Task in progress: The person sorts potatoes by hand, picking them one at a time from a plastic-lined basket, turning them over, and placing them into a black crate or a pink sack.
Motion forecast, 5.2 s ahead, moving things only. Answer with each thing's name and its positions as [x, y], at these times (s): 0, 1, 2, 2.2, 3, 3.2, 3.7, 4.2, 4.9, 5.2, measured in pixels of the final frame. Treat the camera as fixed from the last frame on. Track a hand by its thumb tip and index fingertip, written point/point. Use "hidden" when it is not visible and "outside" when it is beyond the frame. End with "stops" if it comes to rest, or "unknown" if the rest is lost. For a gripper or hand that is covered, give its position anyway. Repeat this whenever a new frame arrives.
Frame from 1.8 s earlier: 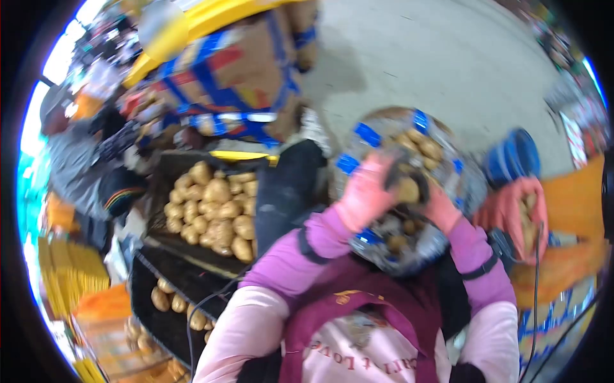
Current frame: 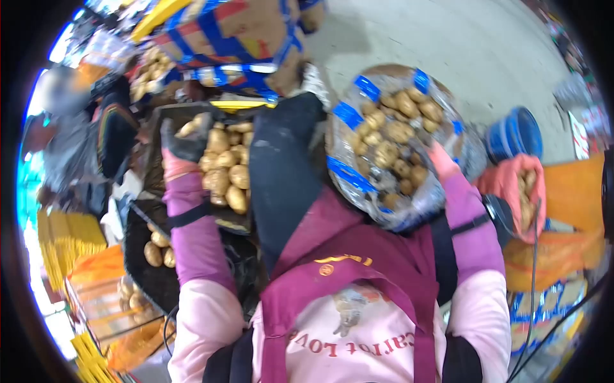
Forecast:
round yellow potato: hidden [397, 142] [411, 149] [419, 142] [422, 137] [434, 131] [421, 136] [217, 114] hidden hidden
left hand: [180, 114]/[191, 104] [375, 103]/[380, 82] [383, 123]/[388, 114] [384, 119]/[391, 110] [399, 128]/[404, 116] [398, 117]/[403, 104] [428, 156]/[416, 106] [223, 115]/[210, 97] [391, 144]/[391, 128] [394, 149]/[386, 140]
right hand: [414, 147]/[410, 136] [393, 159]/[403, 125] [422, 145]/[412, 135] [436, 133]/[415, 129] [437, 134]/[428, 114] [452, 120]/[423, 113] [445, 126]/[408, 131] [434, 127]/[404, 138] [387, 183]/[393, 178] [380, 195]/[388, 187]

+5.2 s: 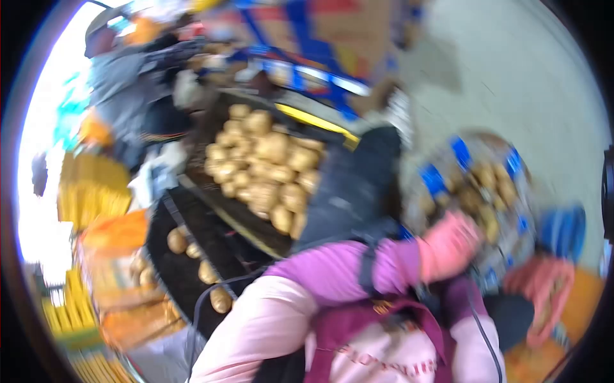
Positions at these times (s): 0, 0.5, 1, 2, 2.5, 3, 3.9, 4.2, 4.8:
smooth oval potato: hidden hidden [490, 253] [492, 256] [487, 211] hidden hidden hidden hidden
left hand: [466, 247]/[463, 236] [470, 248]/[482, 219] [486, 279]/[493, 228] [494, 248]/[495, 216] [491, 217]/[491, 176] [262, 129]/[280, 125] [485, 228]/[489, 203] [490, 216]/[496, 204] [484, 228]/[490, 204]
right hand: [425, 253]/[435, 247] [444, 239]/[453, 233] [510, 257]/[490, 240] [511, 243]/[485, 238] [513, 242]/[478, 251] [500, 232]/[484, 227] [447, 241]/[455, 242] [450, 244]/[455, 243] [430, 222]/[441, 223]

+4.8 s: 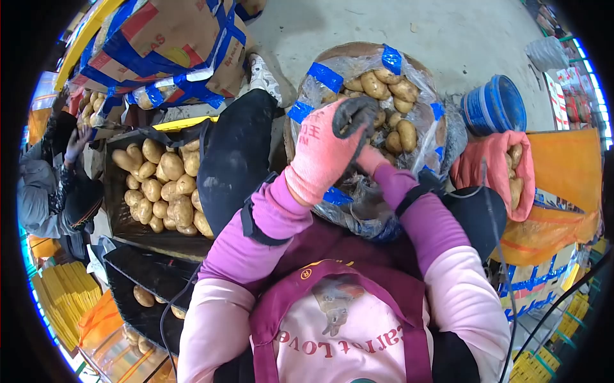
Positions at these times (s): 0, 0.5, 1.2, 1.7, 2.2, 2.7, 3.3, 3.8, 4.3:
oval potato with a dark spot: hidden [411, 157] [406, 147] [386, 135] hidden hidden hidden hidden hidden
left hand: [364, 126]/[357, 99] [409, 189]/[404, 120] [410, 153]/[406, 108] [387, 140]/[384, 96] [115, 152]/[121, 137] [357, 139]/[353, 105] [342, 114]/[340, 85] [350, 111]/[344, 77] [383, 128]/[378, 110]
right hand: [341, 156]/[355, 152] [442, 185]/[411, 128] [428, 124]/[382, 130] [411, 128]/[369, 159] [403, 131]/[378, 142] [348, 152]/[357, 143] [354, 149]/[349, 146] [430, 162]/[413, 111] [425, 149]/[421, 115]

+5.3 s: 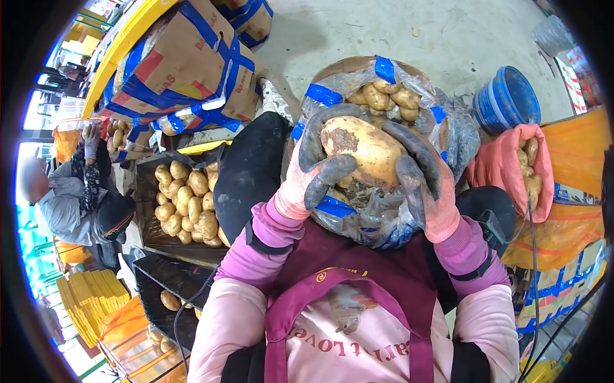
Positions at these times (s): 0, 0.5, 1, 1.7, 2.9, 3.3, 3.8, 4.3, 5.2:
large muddy potato: [365, 152] [122, 238] [64, 326] hidden hidden hidden hidden hidden hidden
long speckled potato: hidden hidden hidden hidden [377, 147] [373, 135] [378, 143] [376, 133] [375, 137]
left hand: [352, 164]/[351, 112] [114, 255]/[107, 229] [78, 334]/[76, 325] [361, 163]/[371, 138] [379, 180]/[370, 121] [377, 166]/[365, 108] [379, 160]/[374, 113] [357, 126]/[364, 109] [345, 119]/[341, 98]
right hand: [398, 164]/[393, 130] [398, 157]/[379, 143] [371, 162]/[363, 150] [388, 169]/[388, 165] [414, 136]/[398, 122] [396, 130]/[386, 116] [370, 167]/[382, 121] [374, 170]/[386, 104] [373, 168]/[382, 112]

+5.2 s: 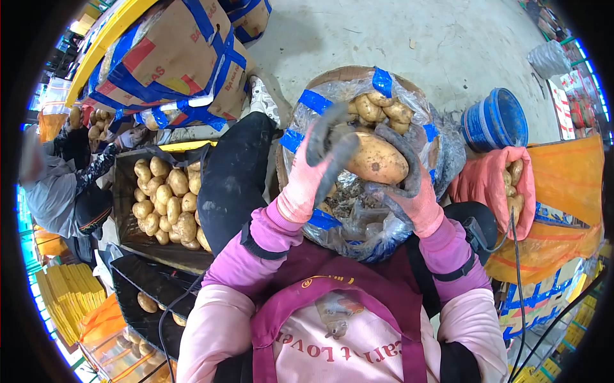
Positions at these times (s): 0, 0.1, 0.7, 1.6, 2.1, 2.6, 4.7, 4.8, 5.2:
long speckled potato: [374, 158] [376, 156] [375, 158] [371, 166] [359, 204] [161, 189] hidden hidden hidden
left hand: [346, 137]/[342, 113] [369, 167]/[360, 122] [364, 170]/[360, 120] [369, 187]/[365, 126] [352, 211]/[361, 163] [153, 203]/[161, 174] [352, 185]/[353, 144] [353, 184]/[349, 140] [381, 207]/[363, 141]
right hand: [368, 189]/[384, 132] [371, 185]/[387, 133] [378, 178]/[395, 130] [371, 191]/[384, 143] [369, 219]/[379, 188] [338, 256]/[363, 197] [355, 195]/[358, 189] [383, 159]/[367, 169] [398, 166]/[374, 166]

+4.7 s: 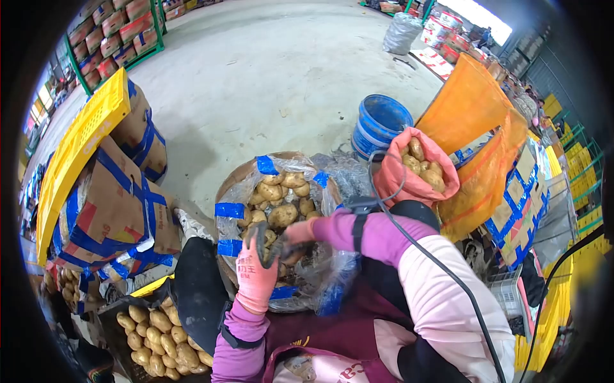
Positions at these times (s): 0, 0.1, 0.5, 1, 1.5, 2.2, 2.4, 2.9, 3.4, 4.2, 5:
large plump yellow potato: hidden [284, 235] [280, 238] [275, 239] [282, 239] [284, 238] [283, 233] [283, 234] [277, 239] [163, 277] hidden
left hand: [278, 254]/[259, 227] [277, 253]/[255, 225] [300, 255]/[263, 221] [266, 241]/[251, 225] [289, 248]/[261, 222] [257, 238]/[255, 223] [275, 241]/[260, 218] [275, 245]/[262, 219] [266, 239]/[262, 215] [155, 290]/[155, 260] [121, 281]/[123, 278]
right hand: [291, 260]/[292, 255] [280, 224]/[278, 238] [299, 222]/[285, 232] [292, 235]/[281, 251] [291, 219]/[275, 229] [292, 215]/[266, 235] [297, 243]/[280, 210] [295, 219]/[280, 218] [289, 206]/[263, 236] [282, 229]/[278, 237] [296, 198]/[295, 201]

